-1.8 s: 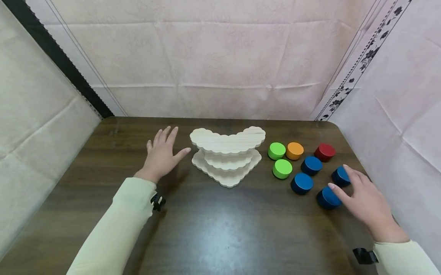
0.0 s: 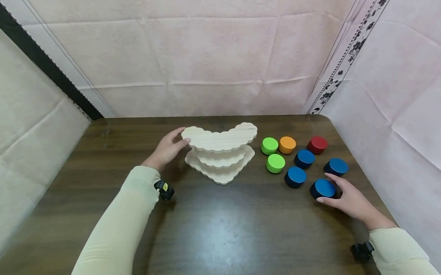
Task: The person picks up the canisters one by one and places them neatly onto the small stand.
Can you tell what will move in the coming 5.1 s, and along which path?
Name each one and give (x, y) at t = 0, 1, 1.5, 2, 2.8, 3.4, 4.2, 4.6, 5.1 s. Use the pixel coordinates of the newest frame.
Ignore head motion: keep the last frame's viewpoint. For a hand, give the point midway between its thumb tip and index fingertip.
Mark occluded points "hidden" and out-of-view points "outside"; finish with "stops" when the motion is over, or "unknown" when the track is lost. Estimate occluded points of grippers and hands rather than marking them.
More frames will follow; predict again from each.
blue round canister: (322, 190) (318, 186) (316, 178) (307, 166) (266, 148) (240, 137) (212, 126) (199, 124) (195, 127)
right hand: (320, 186) (314, 185) (311, 178) (302, 165) (263, 148) (238, 138) (207, 129) (195, 126) (191, 130)

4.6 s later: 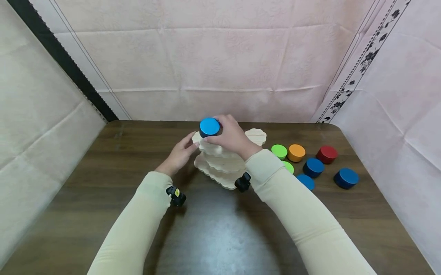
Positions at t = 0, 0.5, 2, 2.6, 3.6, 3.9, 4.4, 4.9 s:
blue round canister: (209, 128) (206, 131) (200, 132) stops
right hand: (206, 130) (202, 134) (199, 131) (212, 133) (250, 148) (263, 154) (282, 162) (291, 171)

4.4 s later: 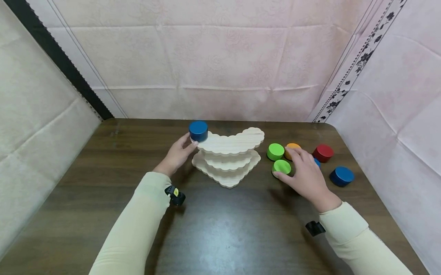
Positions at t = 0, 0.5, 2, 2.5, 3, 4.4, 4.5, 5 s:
blue round canister: (301, 181) (301, 181) (301, 183) (300, 182) (297, 177) (263, 144) (260, 142) (245, 137)
right hand: (279, 161) (289, 170) (297, 182) (296, 183) (293, 178) (260, 147) (257, 145) (242, 140)

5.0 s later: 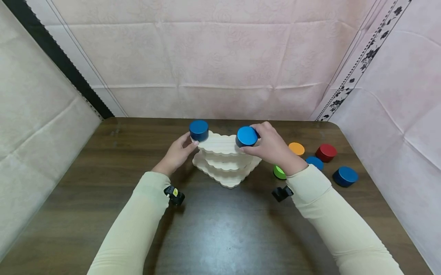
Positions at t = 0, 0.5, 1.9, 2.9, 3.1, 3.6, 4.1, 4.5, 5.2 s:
blue round canister: (247, 137) (232, 136) (216, 138) stops
right hand: (243, 140) (229, 139) (214, 140) (230, 138) (237, 141) (254, 148) (266, 152) (275, 159) (280, 164)

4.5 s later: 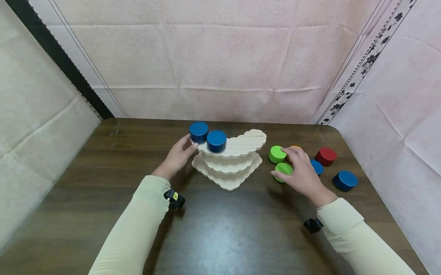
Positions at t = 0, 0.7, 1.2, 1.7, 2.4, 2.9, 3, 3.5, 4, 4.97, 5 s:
green round canister: (283, 172) (283, 172) (283, 173) (282, 172) (282, 172) (281, 171) (280, 169) (279, 158) (272, 149) (252, 141) (251, 141)
right hand: (275, 161) (280, 167) (279, 168) (279, 170) (280, 172) (277, 171) (277, 169) (275, 159) (269, 150) (249, 143) (248, 143)

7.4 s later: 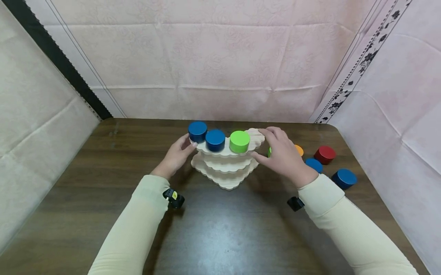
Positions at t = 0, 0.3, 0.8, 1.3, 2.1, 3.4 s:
right hand: (254, 143) (268, 147) (294, 155) (311, 160) (329, 169) (341, 176)

